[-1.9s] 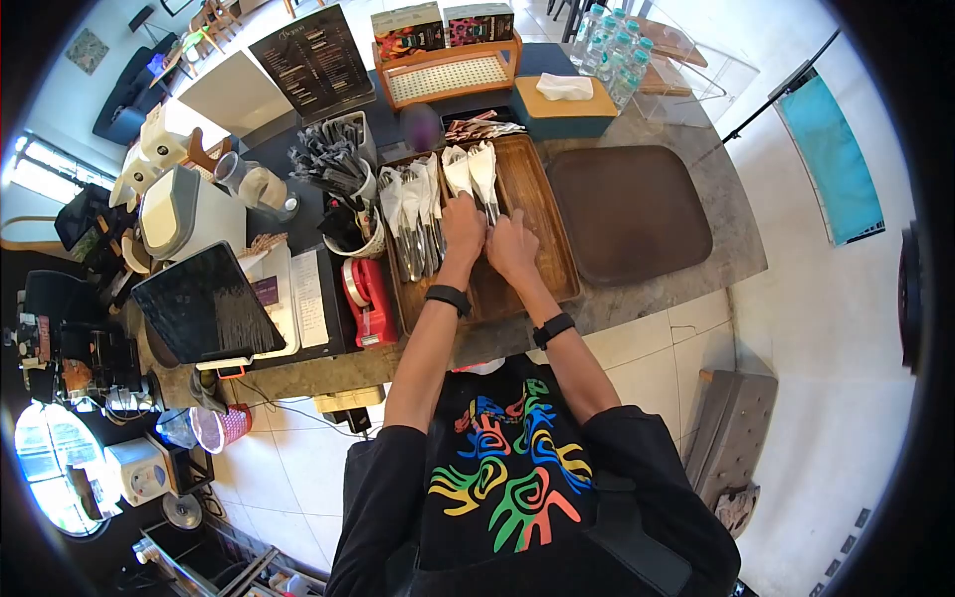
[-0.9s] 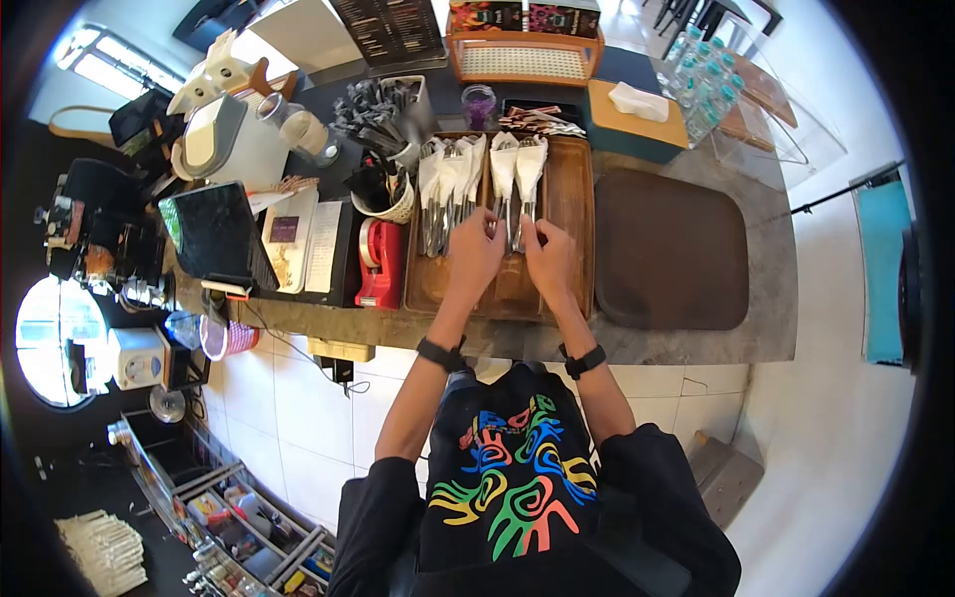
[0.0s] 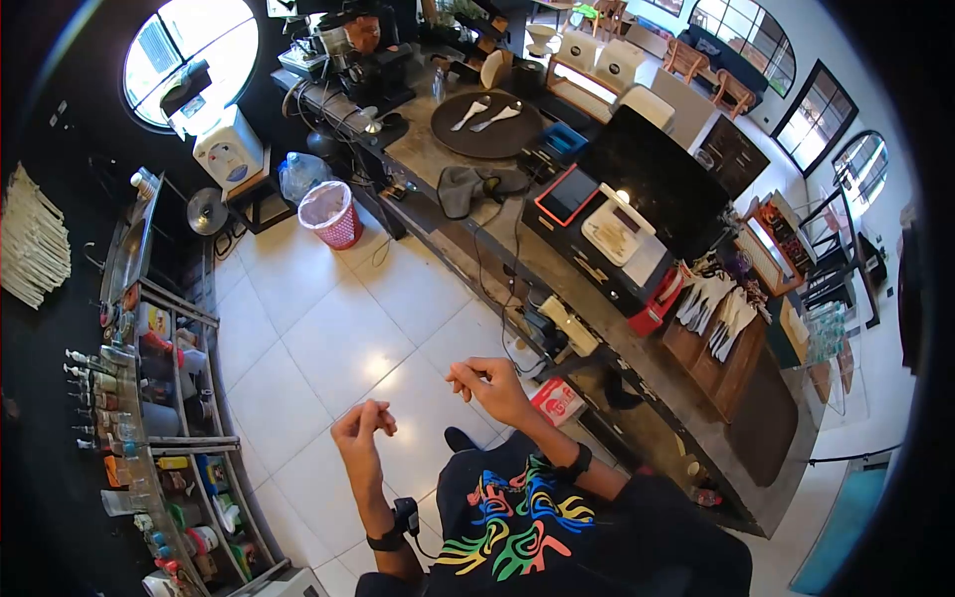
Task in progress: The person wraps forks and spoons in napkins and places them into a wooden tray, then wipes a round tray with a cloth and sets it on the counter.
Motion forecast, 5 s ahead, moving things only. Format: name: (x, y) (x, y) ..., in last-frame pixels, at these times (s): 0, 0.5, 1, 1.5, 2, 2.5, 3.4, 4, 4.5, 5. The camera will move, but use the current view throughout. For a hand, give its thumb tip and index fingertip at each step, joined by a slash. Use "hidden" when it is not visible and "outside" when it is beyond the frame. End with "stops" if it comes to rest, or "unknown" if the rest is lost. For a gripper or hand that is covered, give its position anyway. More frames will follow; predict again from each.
napkin-wrapped fork and spoon set: (470, 113) (470, 113) (470, 113) (475, 112) (474, 94) (463, 80) (458, 82) (450, 84) stops
left hand: (374, 400)/(390, 407) (351, 264)/(364, 267) (450, 121)/(446, 121) (469, 114)/(463, 113) (467, 97)/(463, 102) (461, 71)/(468, 81) (458, 79)/(464, 88) (454, 69)/(459, 74) (442, 57)/(458, 64) (446, 81)/(453, 89)
right hand: (457, 365)/(452, 379) (441, 221)/(439, 236) (463, 134)/(460, 137) (465, 114)/(463, 116) (453, 105)/(458, 111) (452, 89)/(443, 98) (448, 90)/(440, 100) (443, 92)/(436, 103) (435, 90)/(428, 100) (447, 92)/(440, 102)

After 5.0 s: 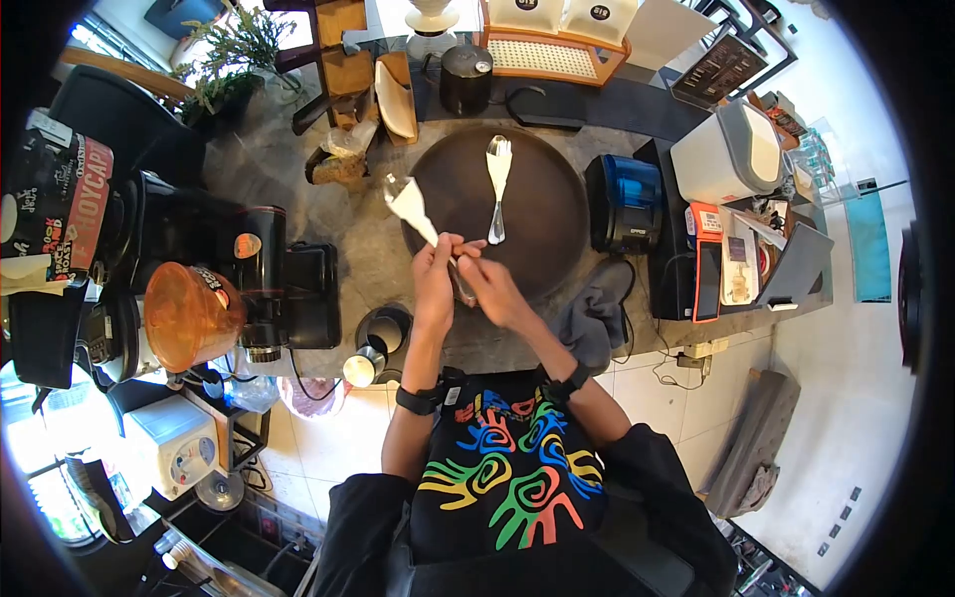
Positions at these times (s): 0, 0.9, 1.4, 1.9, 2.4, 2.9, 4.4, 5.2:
napkin-wrapped fork and spoon set: (422, 225) (409, 244) (551, 261) (741, 408) (788, 405) (818, 348) (799, 283) (809, 272)
napkin-wrapped fork and spoon set: (498, 182) (494, 194) (579, 279) (745, 423) (783, 412) (813, 355) (772, 231) (805, 236)
left hand: (442, 234)/(463, 238) (448, 243)/(455, 236) (584, 269)/(584, 288) (736, 407)/(730, 402) (778, 418)/(774, 422) (813, 361)/(808, 366) (794, 293)/(790, 294) (800, 284)/(802, 302)
right hand: (467, 256)/(466, 277) (508, 231)/(507, 234) (597, 348)/(587, 346) (725, 463)/(717, 459) (765, 443)/(759, 439) (799, 396)/(792, 401) (768, 253)/(763, 257) (804, 282)/(798, 287)

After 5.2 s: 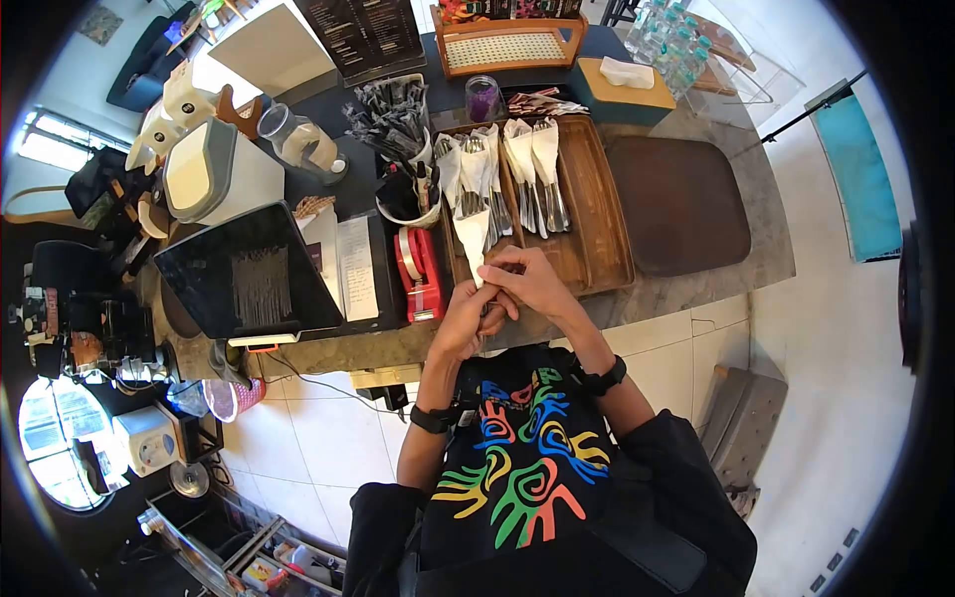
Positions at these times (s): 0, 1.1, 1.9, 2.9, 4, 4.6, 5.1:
napkin-wrapped fork and spoon set: (475, 249) (458, 201) (478, 195) (478, 195) hidden hidden hidden
grey and yellow cloth: (225, 363) (225, 363) (225, 363) (225, 363) (225, 363) (209, 387) (174, 409)
left hand: (494, 275)/(509, 309) (494, 291)/(494, 309) (495, 286)/(489, 278) (575, 331)/(576, 333) (346, 529)/(349, 517) (249, 526)/(252, 518) (167, 442)/(163, 432)
right hand: (484, 270)/(486, 282) (459, 224)/(469, 228) (552, 214)/(557, 225) (645, 294)/(655, 273) (352, 488)/(347, 480) (197, 399)/(206, 400) (182, 387)/(192, 388)

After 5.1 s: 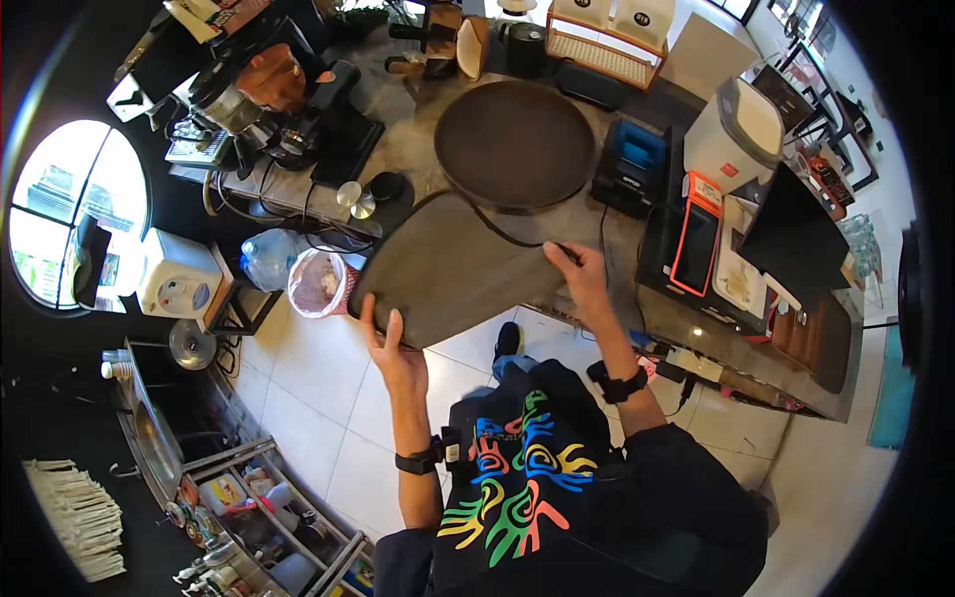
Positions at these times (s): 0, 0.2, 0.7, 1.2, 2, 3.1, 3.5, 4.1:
round dark brown tray: (515, 145) (515, 145) (515, 145) (515, 145) (511, 153) (458, 270) (554, 481) (554, 559)
grey and yellow cloth: (448, 272) (472, 253) (556, 224) (550, 229) (564, 228) (552, 360) (600, 557) (605, 558)
left hand: (401, 315)/(379, 293) (424, 259)/(396, 226) (478, 180)/(472, 154) (522, 160)/(520, 137) (438, 151)/(435, 143) (360, 207)/(378, 180) (489, 421)/(507, 405) (545, 516)/(561, 506)
right hand: (541, 254)/(541, 265) (558, 216)/(569, 209) (575, 217)/(577, 208) (572, 227)/(579, 218) (585, 225)/(596, 226) (556, 376)/(567, 361) (585, 566)/(608, 568) (568, 566)/(596, 572)

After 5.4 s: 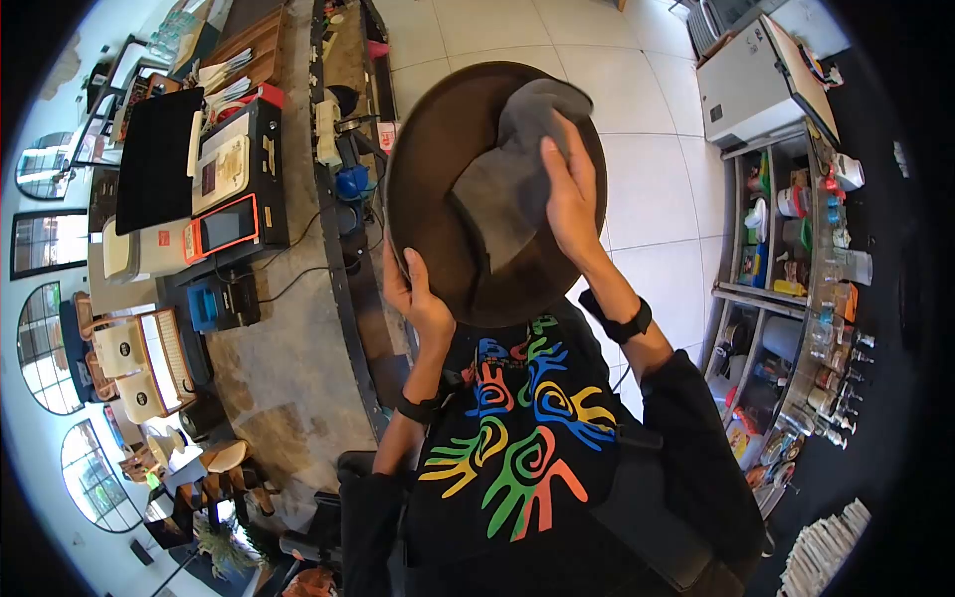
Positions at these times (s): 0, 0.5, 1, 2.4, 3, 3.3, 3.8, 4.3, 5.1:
round dark brown tray: (495, 194) (422, 170) (403, 161) (341, 248) (297, 537) (313, 535) (301, 230) outside outside
grey and yellow cloth: (515, 172) (451, 256) (437, 266) (481, 200) (327, 323) (307, 360) (307, 360) (307, 360) hidden
left hand: (409, 249)/(395, 220) (329, 238)/(321, 211) (313, 248)/(300, 225) (307, 342)/(286, 328) outside outside (270, 390)/(263, 384) outside outside
right hand: (539, 144)/(529, 115) (480, 287)/(460, 265) (430, 310)/(401, 288) (501, 207)/(483, 191) (304, 317)/(285, 308) (311, 365)/(297, 345) (393, 118)/(388, 126) outside outside

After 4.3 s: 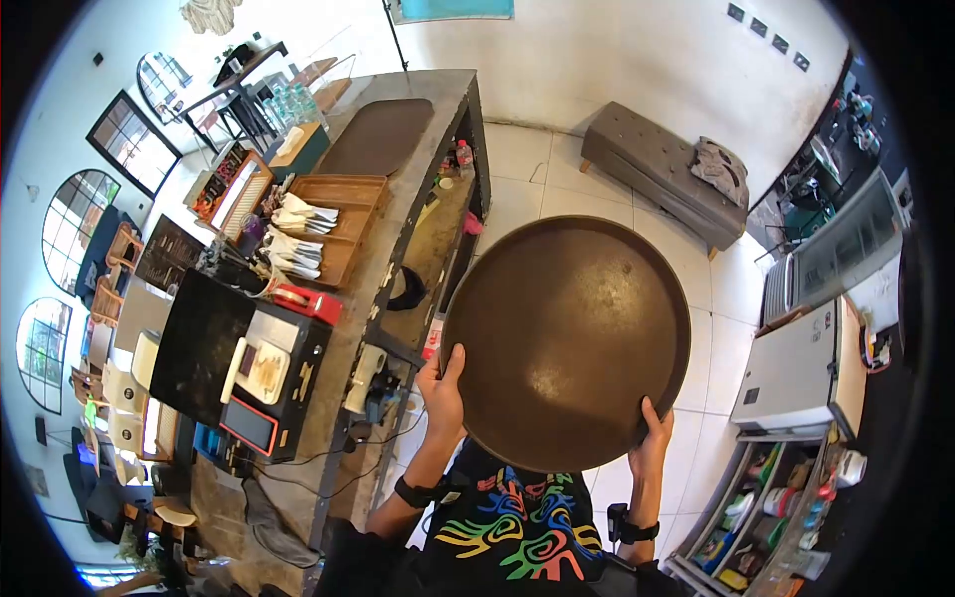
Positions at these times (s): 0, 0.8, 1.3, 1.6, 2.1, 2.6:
round dark brown tray: (564, 343) (541, 116) (478, 66) (428, 77) (417, 83) (429, 89)
left hand: (456, 346)/(467, 342) (455, 126)/(450, 124) (429, 121)/(411, 120) (432, 125)/(413, 123) (428, 122)/(411, 122) (423, 120)/(410, 120)
right hand: (646, 397)/(648, 382) (587, 122)/(593, 126) (512, 57)/(515, 58) (458, 56)/(457, 59) (447, 71)/(446, 62) (464, 71)/(459, 66)

